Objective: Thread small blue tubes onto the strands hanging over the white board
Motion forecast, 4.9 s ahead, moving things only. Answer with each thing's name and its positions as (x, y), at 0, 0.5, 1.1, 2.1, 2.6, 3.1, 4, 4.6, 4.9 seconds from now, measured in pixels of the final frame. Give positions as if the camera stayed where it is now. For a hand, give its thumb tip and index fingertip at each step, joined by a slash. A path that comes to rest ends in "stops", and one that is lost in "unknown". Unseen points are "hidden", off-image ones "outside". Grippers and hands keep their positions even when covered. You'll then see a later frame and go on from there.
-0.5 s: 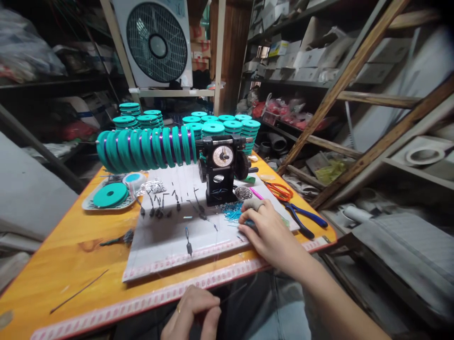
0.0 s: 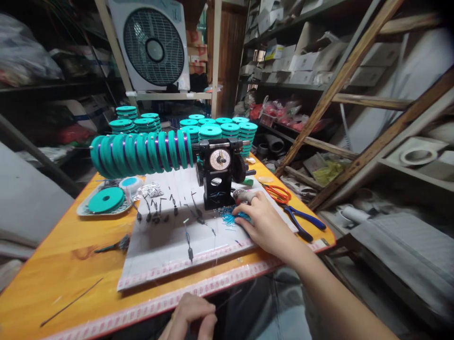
green lighter: (268, 221) (268, 221) (268, 221) (268, 221) (295, 246) (262, 309) (280, 311) outside outside
thin strand with dark weight: hidden (198, 247) (193, 239) (195, 251) (188, 246) (181, 241) (182, 242) (183, 246) (185, 246)
small blue tube: hidden hidden hidden (244, 233) (248, 267) (252, 299) (256, 309) (241, 313) (235, 314)
right hand: (239, 216)/(234, 215) (244, 227)/(241, 232) (242, 219)/(238, 223) (252, 245)/(248, 244) (295, 246)/(277, 240) (255, 281)/(261, 324) (269, 312)/(250, 304) (235, 334)/(234, 330) (231, 339)/(231, 338)

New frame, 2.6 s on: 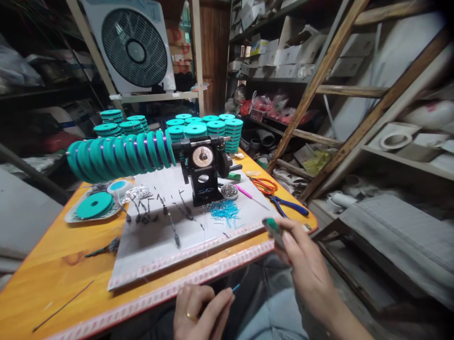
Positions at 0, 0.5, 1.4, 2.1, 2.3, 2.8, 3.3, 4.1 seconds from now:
green lighter: (275, 233) (252, 295) (263, 292) (262, 330) outside (255, 209) (254, 204) (254, 204)
thin strand with dark weight: (179, 243) (177, 239) (179, 239) (173, 246) (172, 246) (166, 250) (168, 249) (161, 248)
small blue tube: (233, 256) (239, 286) (239, 294) (224, 298) (218, 300) (203, 304) (199, 305) (191, 306)
right hand: (273, 233)/(259, 229) (245, 270)/(249, 308) (250, 294)/(236, 290) (216, 316)/(215, 313) (212, 321)/(212, 320) (264, 214)/(258, 189) (191, 302)/(185, 296) (183, 319)/(182, 297)

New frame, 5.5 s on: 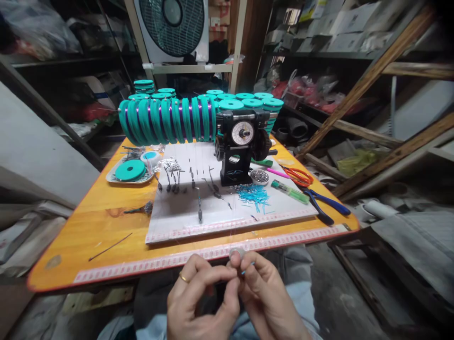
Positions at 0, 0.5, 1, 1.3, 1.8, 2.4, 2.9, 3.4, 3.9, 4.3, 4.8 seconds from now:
pink-handled hook tool: (278, 173) (278, 173) (278, 173) (278, 173) (278, 173) (278, 173) (282, 171) (318, 180) (259, 238) (261, 236) (263, 240)
thin strand with dark weight: (200, 215) (202, 215) (204, 215) (194, 213) (201, 212) (206, 206) (206, 204) (203, 203) stops
small blue tube: (243, 274) (239, 276) (240, 278) (238, 274) (232, 278) (233, 266) (234, 258) (214, 260) (194, 262) (195, 260) (196, 258)
left hand: (231, 277)/(236, 275) (230, 276)/(236, 277) (228, 276)/(236, 278) (227, 280)/(236, 274) (220, 280)/(228, 287) (228, 280)/(242, 272) (226, 264)/(232, 260) (221, 254)/(221, 262) (203, 251)/(200, 261) (204, 250)/(196, 257) (202, 250)/(196, 257)
right hand: (248, 270)/(242, 271) (242, 269)/(238, 274) (242, 269)/(239, 274) (239, 271)/(241, 275) (231, 280)/(236, 276) (232, 281)/(238, 274) (290, 180)/(280, 175) (293, 194)/(290, 189) (232, 240)/(238, 239) (235, 240)/(241, 238) (233, 244)/(241, 242)

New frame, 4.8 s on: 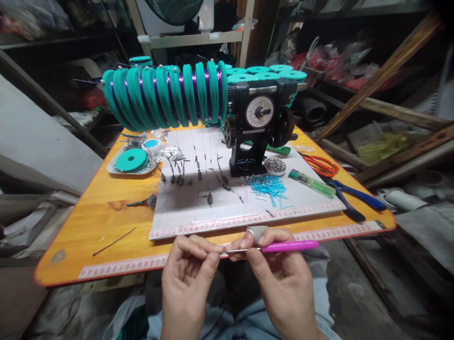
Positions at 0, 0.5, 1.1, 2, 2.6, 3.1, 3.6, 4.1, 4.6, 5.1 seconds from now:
pink-handled hook tool: (289, 246) (295, 259) (298, 249) (296, 250) (300, 256) (362, 227) (293, 161) (303, 164) stops
left hand: (212, 251)/(205, 259) (216, 252)/(201, 267) (214, 251)/(202, 260) (215, 252)/(204, 262) (217, 254)/(205, 265) (223, 253)/(207, 256) (221, 251)/(209, 248) (235, 256)/(217, 247) (236, 258)/(225, 246) (231, 259)/(237, 267)
right hand: (249, 247)/(260, 246) (248, 256)/(259, 257) (252, 246)/(263, 248) (250, 250)/(262, 250) (249, 254)/(259, 256) (292, 223)/(302, 223) (311, 167)/(304, 169) (268, 236)/(261, 219) (248, 258)/(239, 255) (257, 256)/(249, 257)

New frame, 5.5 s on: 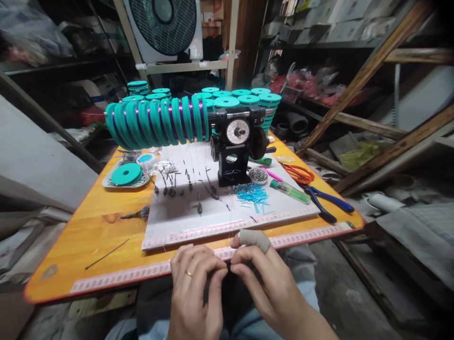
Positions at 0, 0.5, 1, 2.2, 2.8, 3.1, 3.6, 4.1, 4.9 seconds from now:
thin strand with dark weight: (199, 208) (201, 207) (200, 208) (199, 208) (199, 208) (199, 208) (198, 208) (197, 214) (170, 215)
small blue tube: hidden hidden (237, 271) (226, 273) (226, 273) (229, 284) (231, 291) (218, 270) hidden
left hand: (214, 267)/(225, 274) (225, 275)/(238, 270) (224, 272)/(235, 275) (216, 277)/(220, 281) (215, 278)/(219, 281) (220, 284)/(225, 285) (227, 293)/(229, 294) (208, 274)/(212, 278) (181, 237)/(187, 239)
right hand: (240, 262)/(233, 268) (239, 267)/(238, 276) (260, 174)/(255, 174) (235, 269)/(244, 267) (232, 271)/(242, 267) (222, 302)/(236, 260) (226, 325)/(237, 277) (231, 254)/(230, 260) (207, 254)/(196, 232)

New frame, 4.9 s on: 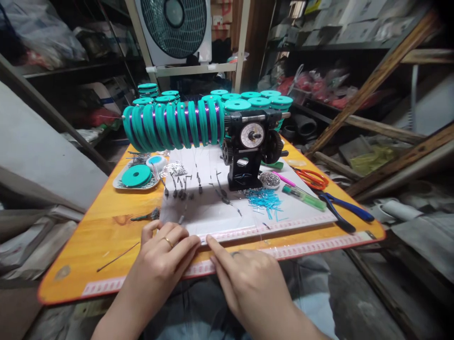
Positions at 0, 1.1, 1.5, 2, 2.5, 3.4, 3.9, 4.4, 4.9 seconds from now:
thin strand with dark weight: (182, 219) (181, 219) (180, 219) (180, 219) (187, 219) (223, 235) (214, 230) (209, 228) (210, 235)
small blue tube: hidden hidden hidden hidden hidden (237, 292) (230, 293) (217, 282) (217, 288)
left hand: (194, 242)/(200, 245) (196, 244)/(202, 243) (193, 243)/(201, 243) (194, 245)/(201, 243) (193, 245)/(201, 245) (230, 292)/(235, 295) (227, 290)/(214, 271) (213, 287)/(203, 281) (216, 287)/(207, 275)
right hand: (220, 261)/(208, 238) (257, 255)/(247, 230) (258, 256)/(248, 231) (258, 254)/(248, 230) (258, 259)/(250, 232) (248, 298)/(241, 301) (243, 300)/(232, 301) (231, 282)/(218, 283) (229, 281)/(217, 292)

